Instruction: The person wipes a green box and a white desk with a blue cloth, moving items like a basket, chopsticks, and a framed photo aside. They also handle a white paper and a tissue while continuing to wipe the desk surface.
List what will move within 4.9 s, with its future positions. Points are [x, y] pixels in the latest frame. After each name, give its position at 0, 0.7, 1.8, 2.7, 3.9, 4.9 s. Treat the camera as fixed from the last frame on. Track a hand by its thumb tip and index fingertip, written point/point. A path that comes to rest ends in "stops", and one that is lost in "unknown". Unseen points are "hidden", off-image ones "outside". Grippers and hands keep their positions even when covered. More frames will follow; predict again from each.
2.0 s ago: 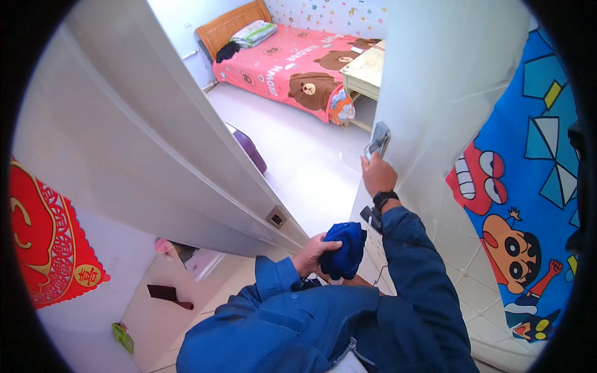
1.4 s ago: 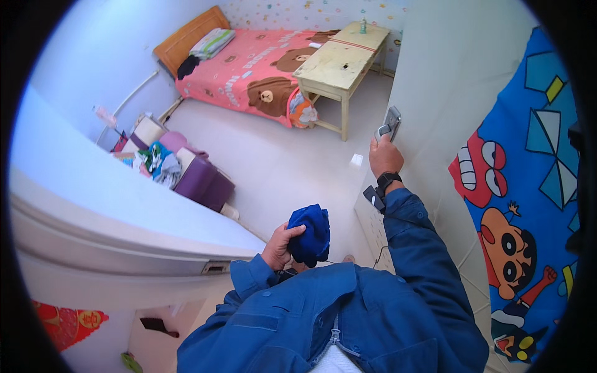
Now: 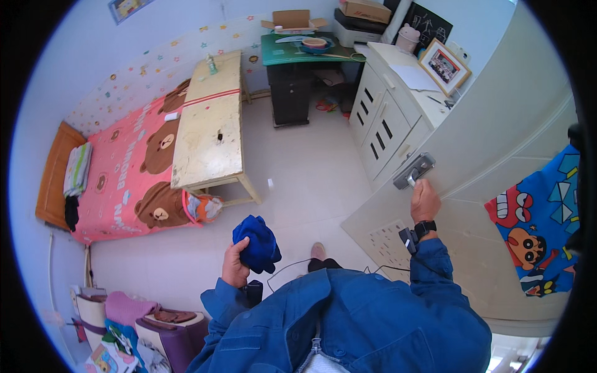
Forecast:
blue cloth: [257, 244] [277, 164] [306, 73] [325, 50] [337, 59] [332, 50]
white door with cartoon poster: [471, 200] [476, 176] [432, 111] hidden hidden hidden
stack of plastic baskets (beige, pink, blue): [315, 44] [315, 44] [315, 44] [315, 44] [312, 58] [283, 63]
left hand: [246, 238]/[250, 231] [269, 151]/[272, 153] [305, 63]/[309, 68] [323, 42]/[326, 48] [302, 59]/[303, 63] [275, 67]/[274, 71]
right hand: [418, 180]/[419, 186] [421, 191]/[422, 193] [356, 86]/[352, 91] [323, 49]/[326, 51] [334, 66]/[337, 56] [333, 50]/[336, 45]

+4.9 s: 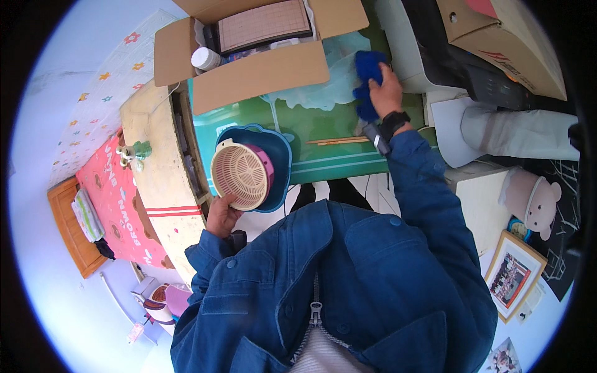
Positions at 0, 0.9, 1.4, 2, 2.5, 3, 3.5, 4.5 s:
blue cloth: [368, 82] [300, 104] [373, 100] [365, 108] [385, 102] [404, 110] [361, 107] [297, 114]
stack of plastic baskets (beige, pink, blue): [247, 172] [214, 102] [245, 29] [252, 43] stops
pair of wooden chopsticks: [340, 141] [340, 141] [340, 141] [340, 141] [350, 141] [353, 139] [256, 140] [220, 164]
left hand: [234, 194]/[236, 185] [201, 159]/[195, 135] [233, 45]/[234, 37] [236, 57]/[231, 41] [324, 145]/[327, 135] [319, 148]/[322, 139] [237, 171]/[234, 170] [219, 192]/[214, 194]
right hand: [371, 79]/[379, 62] [320, 110]/[309, 96] [383, 109]/[384, 88] [370, 116]/[372, 97] [391, 105]/[395, 85] [410, 117]/[418, 98] [360, 124]/[367, 98] [314, 127]/[312, 106]

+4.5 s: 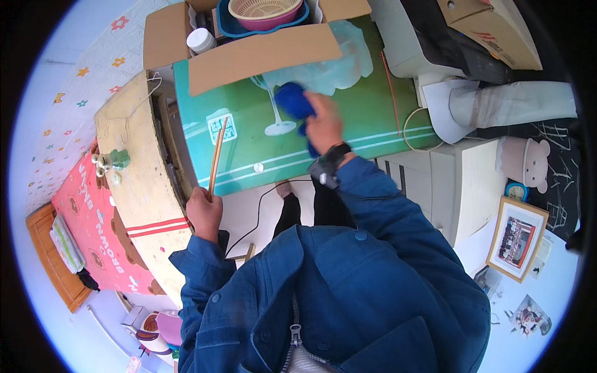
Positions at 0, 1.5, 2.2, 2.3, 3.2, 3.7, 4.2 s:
blue cloth: [295, 103] [342, 168] [262, 114] [278, 90] [210, 152] [186, 82] [275, 87]
pair of wooden chopsticks: [217, 157] [350, 91] stops
left hand: [212, 196]/[207, 198] [311, 129]/[308, 127] [222, 204]/[224, 201] [217, 202]/[220, 200] [224, 189]/[230, 185] stops
right hand: [313, 115]/[311, 93] [352, 184]/[353, 158] [270, 113]/[266, 91] [276, 94]/[275, 72] [232, 148]/[214, 145] [199, 86]/[186, 75] [284, 92]/[275, 73]

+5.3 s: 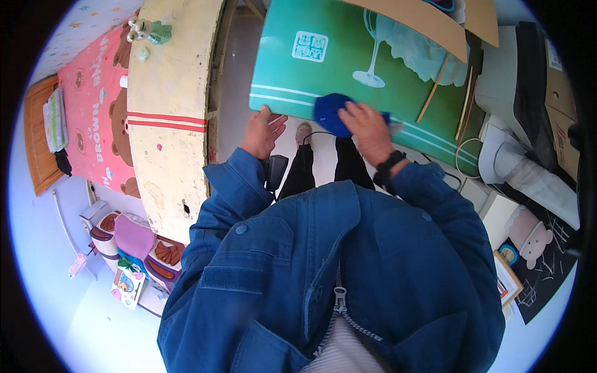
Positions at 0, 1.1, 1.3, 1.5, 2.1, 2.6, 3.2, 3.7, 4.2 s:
blue cloth: [334, 114] [260, 85] [309, 64] [317, 53] [271, 49] outside [360, 27] [342, 90] [430, 80]
left hand: [264, 105]/[273, 108] [261, 138]/[264, 131] [262, 140]/[265, 135] [263, 146]/[265, 140] [264, 153]/[266, 147] [263, 166]/[265, 162] [261, 151]/[264, 147] [267, 146]/[271, 142] [285, 151]/[288, 147]
right hand: [356, 125]/[343, 110] [284, 93]/[267, 81] [316, 58]/[304, 50] [327, 41]/[317, 42] [293, 64]/[274, 49] outside [360, 44]/[357, 26] [355, 112]/[349, 92] [425, 97]/[435, 79]

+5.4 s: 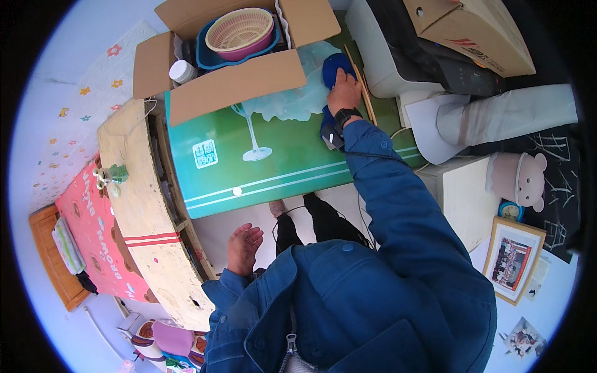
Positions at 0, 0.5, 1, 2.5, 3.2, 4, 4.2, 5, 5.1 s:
blue cloth: [336, 71] [269, 178] [374, 132] [189, 254] [154, 172] [129, 203] [133, 223] [147, 265] [163, 281]
left hand: [246, 229]/[249, 225] [250, 219]/[254, 214] [248, 219]/[252, 215] [214, 296]/[216, 290] [216, 310]/[219, 306] [220, 304]/[222, 300] [228, 307]/[231, 302] [257, 312]/[259, 307] [260, 311]/[262, 306]
right hand: [336, 90]/[339, 70] [289, 189]/[277, 179] [374, 142]/[382, 125] [187, 249]/[185, 245] [152, 174]/[152, 160] [130, 205]/[125, 198] [141, 226]/[135, 222] [154, 267]/[148, 263] [173, 281]/[168, 281]

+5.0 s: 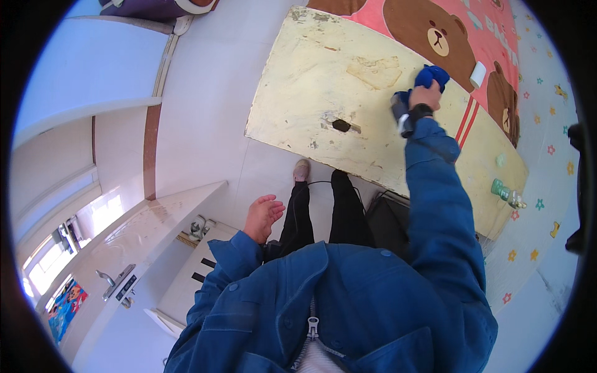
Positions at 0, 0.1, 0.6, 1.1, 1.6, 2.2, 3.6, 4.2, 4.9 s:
blue cloth: [430, 79] [392, 68] [344, 43] [251, 122] [444, 158] [278, 163] [386, 268] [380, 279] [348, 318]
left hand: [272, 200]/[274, 197] [271, 203]/[272, 199] [267, 203]/[268, 199] [263, 194]/[266, 189] [270, 176]/[272, 173] [249, 174]/[254, 169] [380, 255]/[397, 245] [387, 273]/[396, 268] [362, 317]/[368, 313]
right hand: [420, 86]/[428, 79] [380, 86]/[386, 73] [350, 43]/[354, 30] [260, 104]/[252, 95] [438, 161]/[449, 156] [287, 157]/[288, 141] [396, 277]/[406, 266] [385, 290]/[391, 285] [348, 328]/[353, 324]

